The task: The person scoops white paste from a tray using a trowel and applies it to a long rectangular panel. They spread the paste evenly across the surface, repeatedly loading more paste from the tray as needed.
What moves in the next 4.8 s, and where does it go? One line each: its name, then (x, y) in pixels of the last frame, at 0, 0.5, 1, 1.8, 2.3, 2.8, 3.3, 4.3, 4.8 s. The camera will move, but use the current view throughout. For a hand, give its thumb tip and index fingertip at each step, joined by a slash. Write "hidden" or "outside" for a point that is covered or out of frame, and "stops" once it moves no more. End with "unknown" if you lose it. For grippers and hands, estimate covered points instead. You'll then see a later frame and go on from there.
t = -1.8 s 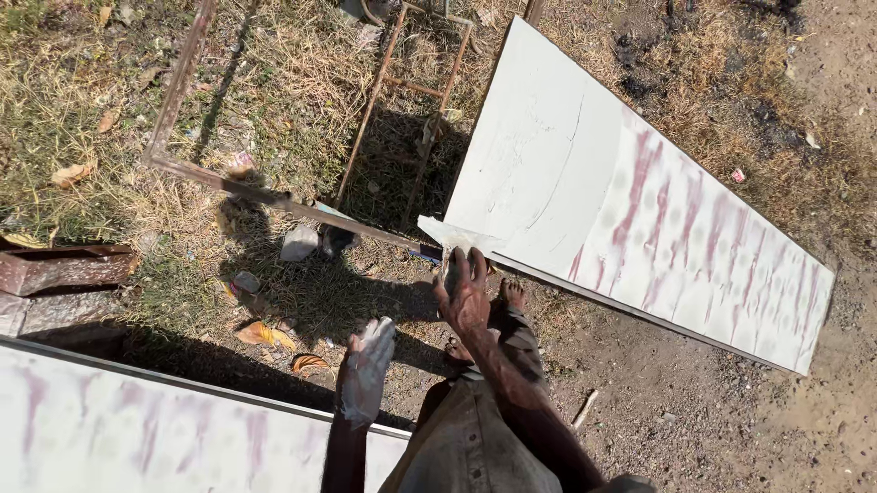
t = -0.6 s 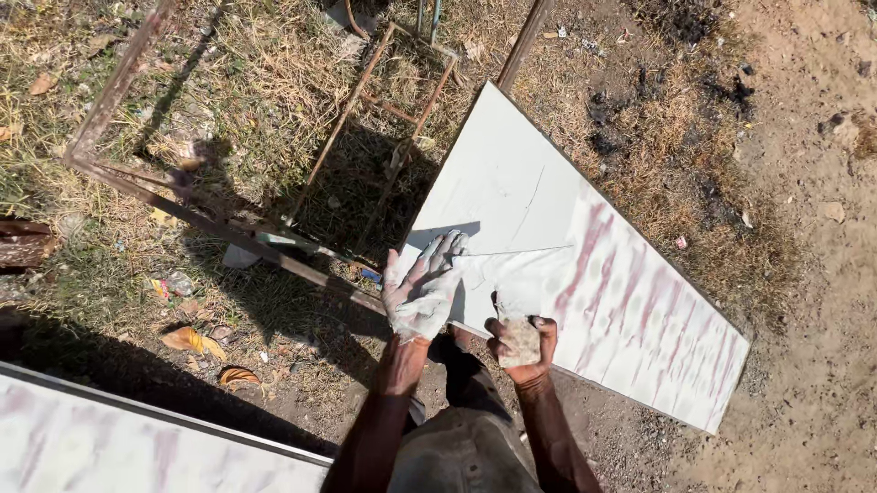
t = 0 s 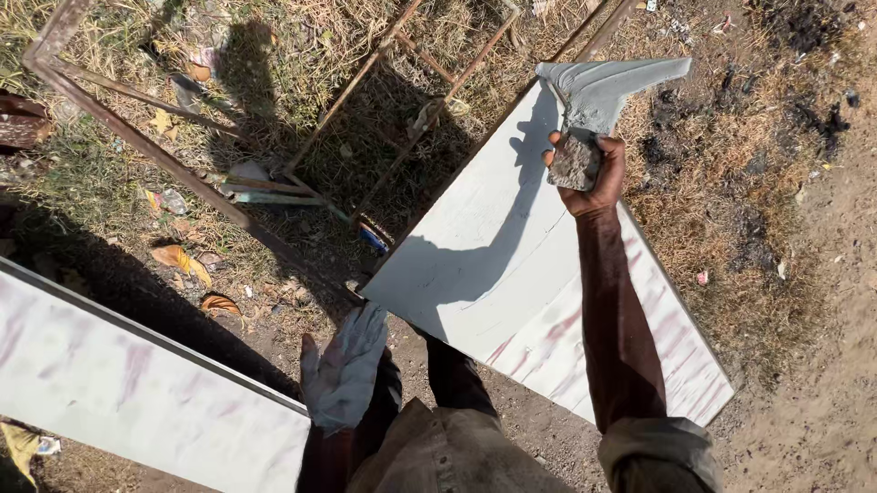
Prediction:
wide paste-covered trowel: (589, 112) (516, 192) (421, 373) (546, 391) (617, 218) (538, 114) (536, 356) (553, 123) (554, 120)
left hand: (305, 335)/(360, 309) (298, 343)/(347, 311) (277, 361)/(329, 338) (397, 316)/(459, 308) (392, 308)/(445, 299) (390, 321)/(442, 300) (392, 290)/(452, 274) (361, 360)/(402, 353) (362, 362)/(406, 355)
right hand: (601, 135)/(572, 126) (527, 218)/(504, 200) (431, 410)/(407, 386) (558, 413)/(532, 383) (626, 254)/(627, 223) (586, 148)/(560, 110) (552, 383)/(519, 365) (529, 152)/(557, 132) (532, 150)/(555, 133)

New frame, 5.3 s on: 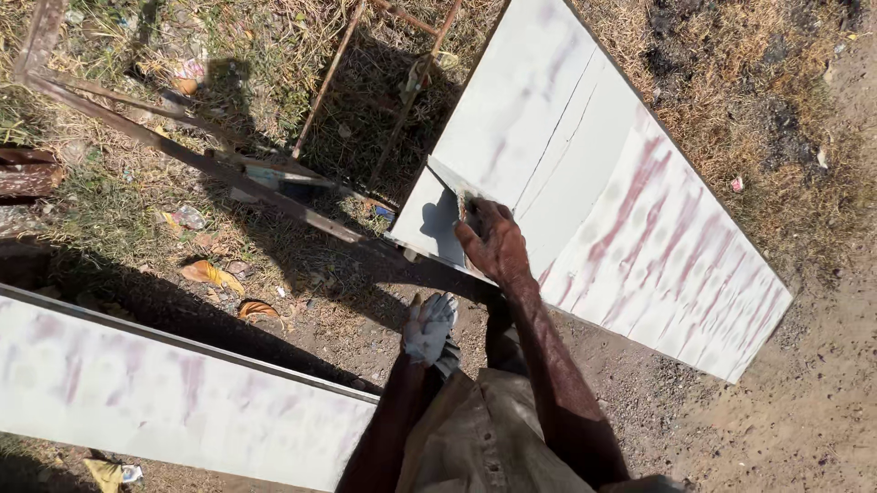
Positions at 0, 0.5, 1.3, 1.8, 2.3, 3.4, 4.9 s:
wide paste-covered trowel: (466, 196) (487, 341) (605, 302) (646, 310) (648, 140) (570, 259) (592, 101)
left hand: (413, 297)/(426, 288) (406, 310)/(443, 309) (526, 242)/(588, 247) (523, 260)/(555, 266) (493, 306)/(512, 302) (481, 335)/(500, 329) (432, 319)/(459, 307)
right hand: (457, 229)/(475, 204) (516, 382)/(489, 329) (630, 337)/(611, 294) (689, 339)/(658, 318) (631, 174)/(652, 149) (552, 290)/(575, 269) (572, 135)/(597, 109)

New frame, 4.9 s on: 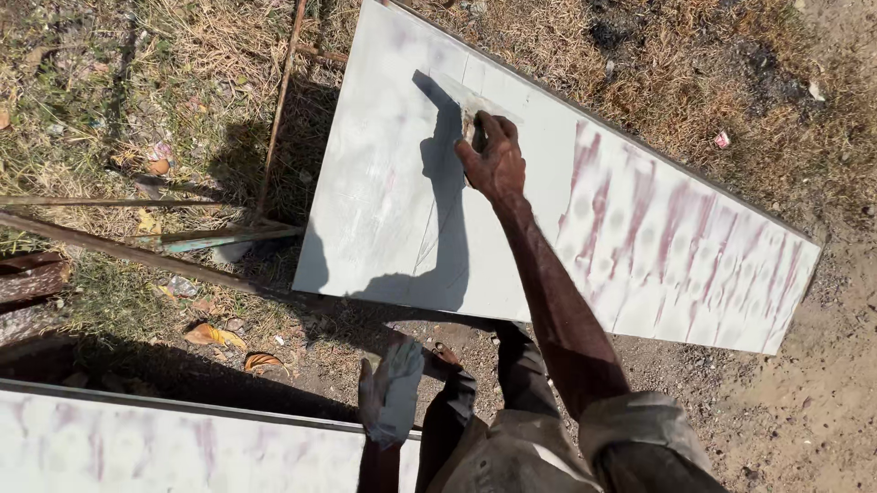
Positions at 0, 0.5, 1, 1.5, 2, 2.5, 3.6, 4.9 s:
wide paste-covered trowel: (470, 110) (458, 77) (457, 74) (430, 223) (462, 371) (442, 387) (582, 368) (583, 137)
left hand: (363, 360)/(398, 339) (378, 381)/(412, 361) (373, 385)/(407, 368) (382, 371)/(412, 359) (382, 348)/(411, 336) (353, 388)/(376, 330) (510, 243)/(573, 250) (486, 356)/(506, 353)
right hand: (457, 148)/(482, 115) (447, 111)/(470, 80) (445, 103)/(471, 76) (425, 257)/(445, 231) (485, 407)/(468, 366) (461, 446)/(457, 395) (636, 366)/(592, 359) (572, 172)/(592, 141)

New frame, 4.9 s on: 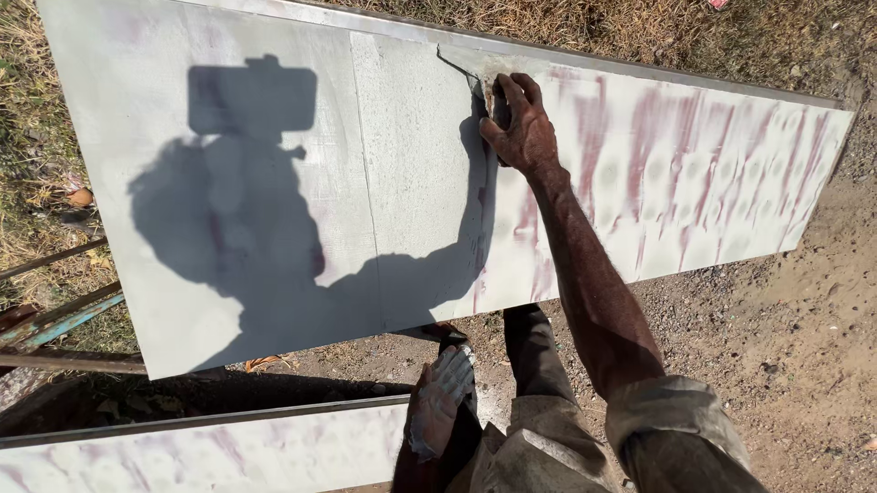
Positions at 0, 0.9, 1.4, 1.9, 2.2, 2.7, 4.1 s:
wide paste-covered trowel: (491, 75) (453, 329) (414, 422) (446, 248) (372, 80) (366, 56) (487, 434)
left hand: (428, 367)/(456, 352) (377, 396)/(398, 376) (379, 339)/(430, 308) (297, 357)/(350, 312) (350, 392)/(391, 361) (366, 387)/(403, 361) (399, 393)/(448, 386)
right hand: (486, 129)/(506, 77) (437, 365)/(462, 332) (439, 472)/(427, 428) (445, 290)/(454, 244) (374, 134)/(394, 77) (368, 115)/(388, 59) (495, 487)/(485, 431)

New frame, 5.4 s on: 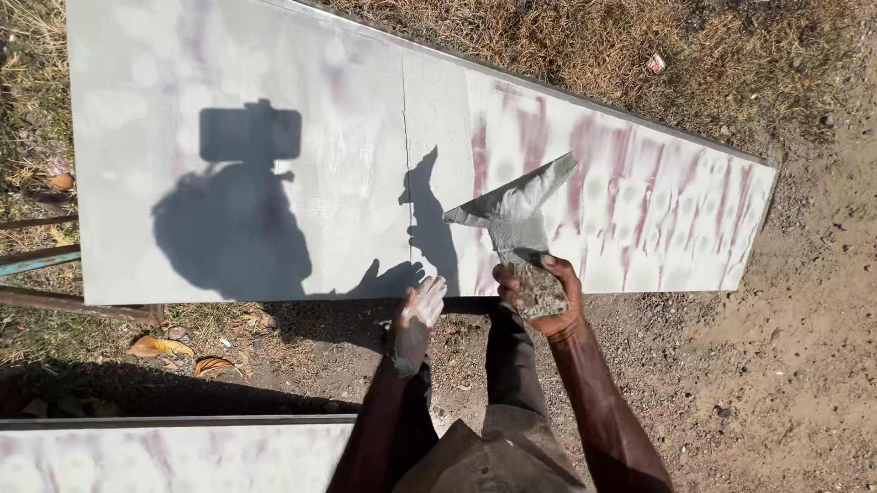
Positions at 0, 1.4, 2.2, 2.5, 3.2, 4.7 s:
wide paste-covered trowel: (521, 230) (489, 204) (442, 340) (441, 341) (435, 90) (439, 294)
left hand: (409, 294)/(438, 285) (418, 351)/(439, 341) (410, 312)/(442, 302) (385, 294)/(429, 269) (375, 336)/(411, 321) (365, 367)/(398, 356)
right hand: (541, 261)/(515, 253) (477, 242)/(498, 208) (454, 384)/(458, 340) (455, 385)/(454, 338) (430, 133)/(452, 97) (435, 330)/(447, 297)

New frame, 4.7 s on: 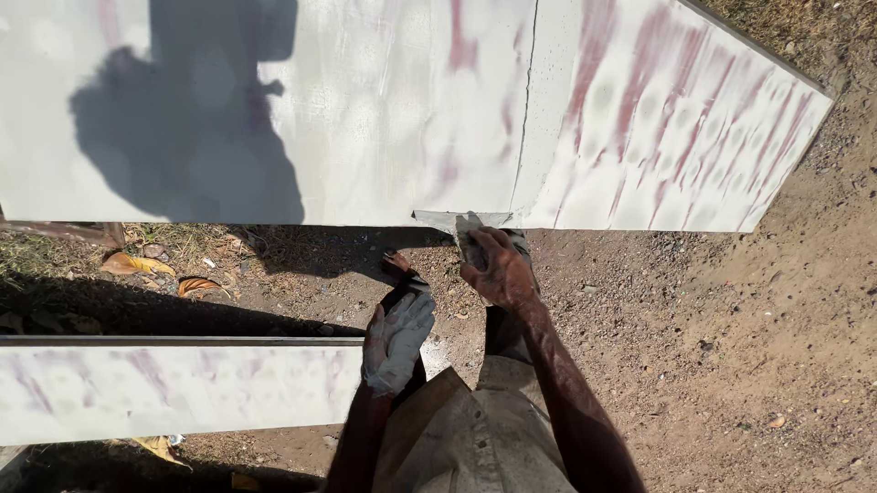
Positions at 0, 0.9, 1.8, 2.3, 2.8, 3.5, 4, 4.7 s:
wide paste-covered trowel: (466, 227) (474, 253) (504, 14) outside (525, 189) (584, 239) (639, 312) (656, 309)
left hand: (377, 307)/(412, 295) (358, 212)/(418, 169) (355, 245)/(418, 226) (361, 288)/(415, 266) (353, 246)/(403, 226) (434, 173)/(511, 121) (555, 159)/(634, 157) (518, 215)/(560, 205)
right hand: (460, 269)/(474, 231) (505, 316)/(492, 259) (507, 67)/(528, 23) outside (534, 224)/(526, 187) (589, 296)/(586, 237) (700, 316)/(616, 306) (697, 361)/(673, 334)

